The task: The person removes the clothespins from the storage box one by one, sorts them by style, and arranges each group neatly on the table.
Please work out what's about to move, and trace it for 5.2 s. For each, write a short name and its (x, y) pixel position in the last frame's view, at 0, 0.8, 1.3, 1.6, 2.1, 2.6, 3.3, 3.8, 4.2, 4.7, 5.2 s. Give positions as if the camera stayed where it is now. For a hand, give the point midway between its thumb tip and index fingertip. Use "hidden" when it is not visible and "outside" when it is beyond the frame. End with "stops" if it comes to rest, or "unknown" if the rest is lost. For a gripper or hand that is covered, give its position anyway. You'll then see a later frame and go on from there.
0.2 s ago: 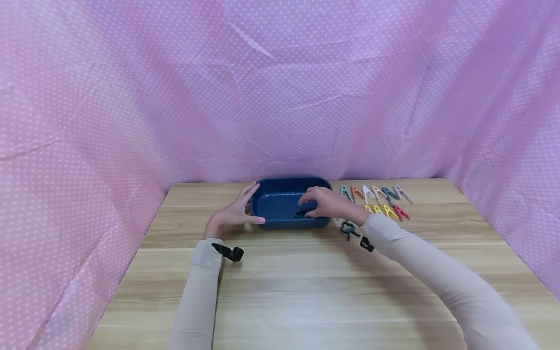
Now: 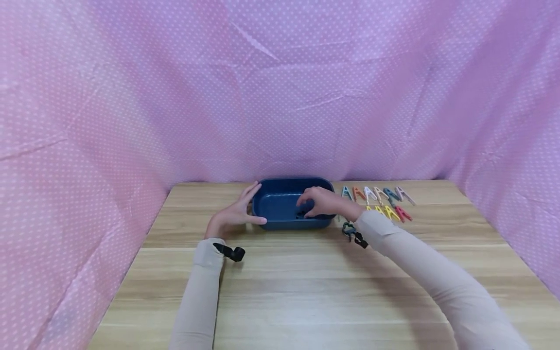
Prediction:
dark green round-jawed clip: (300, 215) (298, 209) (300, 207) (300, 204) (307, 202) (314, 200) (336, 200) (355, 205) (364, 215) (367, 224) (370, 227)
right hand: (299, 214) (292, 215) (294, 214) (295, 212) (304, 208) (306, 203) (336, 197) (360, 203) (371, 214) (373, 222) (376, 228)

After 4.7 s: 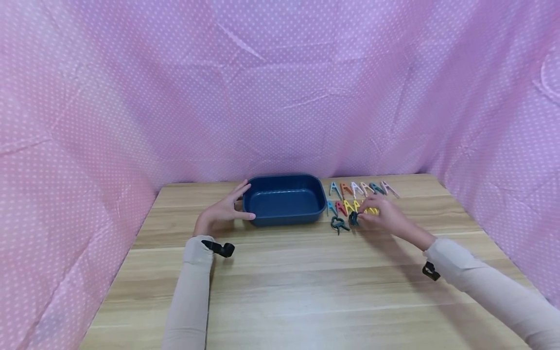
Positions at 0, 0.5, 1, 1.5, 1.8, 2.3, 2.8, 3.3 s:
right hand: (359, 217) (363, 222) (367, 225) (365, 230) (365, 231) (360, 233) stops

